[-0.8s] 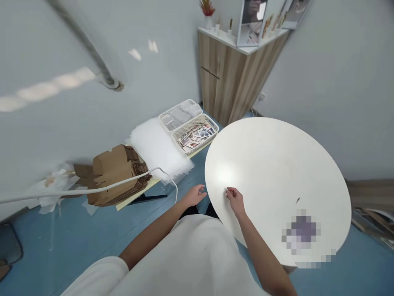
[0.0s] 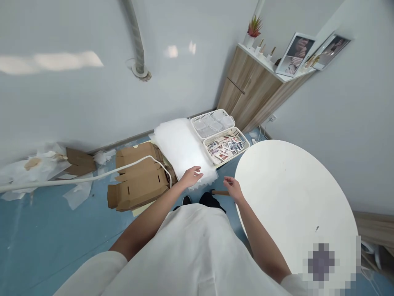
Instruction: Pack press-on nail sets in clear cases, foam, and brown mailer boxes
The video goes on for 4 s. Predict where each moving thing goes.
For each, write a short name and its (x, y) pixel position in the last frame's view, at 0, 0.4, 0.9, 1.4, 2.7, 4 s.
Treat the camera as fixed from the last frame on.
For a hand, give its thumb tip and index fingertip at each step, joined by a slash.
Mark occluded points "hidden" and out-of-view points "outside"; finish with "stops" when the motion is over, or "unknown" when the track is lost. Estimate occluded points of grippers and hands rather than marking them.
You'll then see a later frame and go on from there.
white card of blue press-on nails: hidden hidden hidden (215, 142) (218, 173) (272, 213)
left hand: (201, 175)/(200, 170) (214, 160)/(213, 155) (215, 142)/(214, 144) unknown
right hand: (224, 182)/(223, 179) (222, 161)/(221, 159) (215, 150)/(212, 146) (214, 150)/(213, 146) (223, 169)/(225, 165) (266, 220)/(275, 209)

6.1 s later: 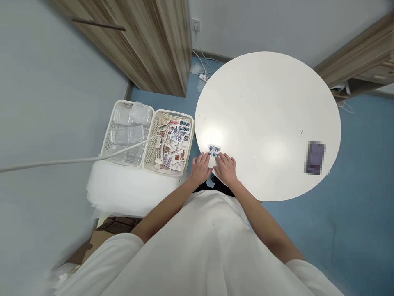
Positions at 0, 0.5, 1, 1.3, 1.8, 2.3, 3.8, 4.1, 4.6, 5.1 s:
clear hinged plastic case: hidden hidden hidden hidden hidden hidden (136, 139) (137, 139) (136, 140) (136, 169)
left hand: (212, 168)/(212, 156) (210, 164)/(209, 151) (212, 168)/(210, 157) (220, 186)/(220, 178) (210, 204)/(207, 197) (175, 224)/(173, 217) (144, 147)/(134, 140) (144, 145)/(134, 140) (139, 148)/(131, 143) (133, 180)/(132, 176)
right hand: (216, 167)/(215, 159) (215, 162)/(213, 153) (217, 170)/(215, 161) (227, 185)/(222, 177) (222, 199)/(215, 194) (197, 211)/(191, 204) (145, 145)/(139, 136) (145, 148)/(141, 142) (140, 147)/(138, 134) (142, 175)/(140, 154)

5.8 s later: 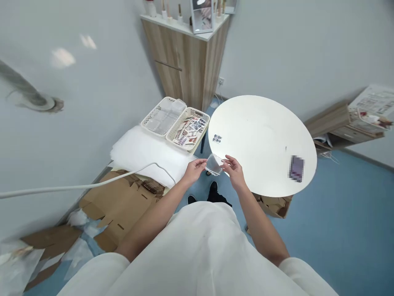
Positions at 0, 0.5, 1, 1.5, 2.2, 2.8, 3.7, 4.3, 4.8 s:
clear hinged plastic case: (214, 164) (252, 166) (262, 158) (269, 159) (267, 160) (272, 161) (277, 161) (270, 163) (259, 162)
left hand: (207, 164)/(209, 161) (249, 158)/(250, 157) (257, 157)/(252, 154) (269, 157)/(265, 157) (263, 166)/(262, 148) (266, 169)/(269, 152) (272, 169)/(270, 155) (266, 171)/(263, 156) (253, 173)/(252, 159)
right hand: (225, 163)/(225, 157) (259, 163)/(256, 157) (270, 160)/(269, 161) (267, 162)/(268, 161) (274, 164)/(272, 165) (275, 174)/(278, 159) (280, 171)/(283, 160) (281, 162)/(275, 160) (261, 168)/(261, 163)

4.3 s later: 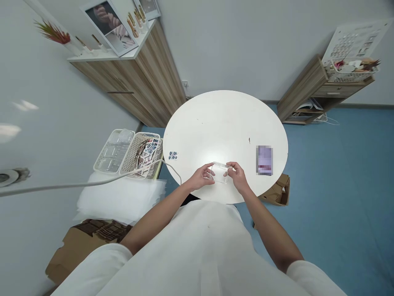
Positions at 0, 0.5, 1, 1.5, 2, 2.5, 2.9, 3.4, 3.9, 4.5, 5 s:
white card of blue press-on nails: (173, 155) (173, 155) (173, 155) (173, 155) (173, 155) (173, 155) (173, 156) (175, 158) (184, 162) (216, 171) (215, 170)
clear hinged plastic case: (219, 173) (217, 170) (216, 172) (216, 170) (216, 166) stops
left hand: (215, 184)/(214, 164) (212, 185)/(210, 168) (210, 184)/(210, 169) (209, 183)/(210, 174) (209, 181)/(210, 170) (182, 171)/(183, 165) (173, 162)/(170, 152) (172, 162)/(173, 152) (181, 167)/(182, 156) (212, 176)/(214, 165) (211, 176)/(212, 165)
right hand: (228, 168)/(227, 166) (220, 176)/(224, 167) (218, 181)/(222, 171) (219, 181)/(220, 173) (218, 178)/(221, 170) (202, 171)/(206, 163) (179, 163)/(181, 154) (179, 163)/(182, 154) (187, 169)/(190, 156) (218, 179)/(221, 166) (218, 178)/(220, 166)

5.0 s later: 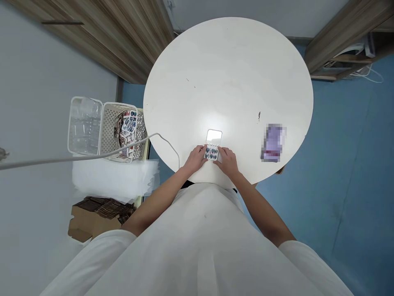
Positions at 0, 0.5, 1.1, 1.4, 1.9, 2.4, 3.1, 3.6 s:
white card of blue press-on nails: (211, 153) (211, 153) (201, 163) (196, 172) (193, 180) (195, 183) (202, 181) (220, 180)
clear hinged plastic case: (212, 147) (211, 148) (203, 157) (197, 166) (196, 174) (196, 180) (203, 179) (220, 179)
left hand: (206, 160)/(208, 146) (206, 159)/(205, 147) (197, 161)/(196, 156) (188, 168)/(192, 161) (186, 177)/(193, 167) (188, 178)/(195, 170) (194, 175)/(200, 170) (218, 184)/(218, 175)
right hand: (214, 161)/(217, 148) (213, 162)/(219, 147) (206, 168)/(213, 154) (205, 174)/(212, 159) (205, 173)/(209, 160) (208, 177)/(207, 168) (212, 187)/(217, 176) (229, 185)/(231, 174)

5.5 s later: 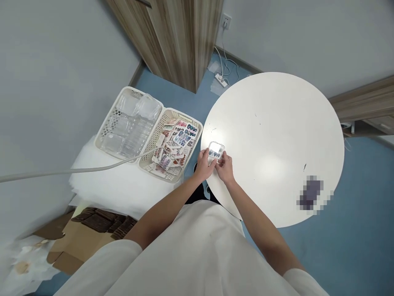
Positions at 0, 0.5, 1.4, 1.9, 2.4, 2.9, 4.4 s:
white foam sheet: (121, 183) (121, 183) (121, 183) (121, 183) (121, 183) (121, 183) (181, 207)
left hand: (215, 161)/(210, 148) (215, 170)/(207, 157) (184, 224)/(180, 215) (165, 224)/(161, 216) (152, 195)/(150, 187) (146, 187)/(150, 184) (173, 211)/(166, 197)
right hand: (214, 162)/(222, 150) (216, 170)/(225, 155) (190, 222)/(187, 211) (171, 224)/(170, 214) (156, 191)/(154, 177) (157, 200)/(145, 192) (202, 223)/(198, 207)

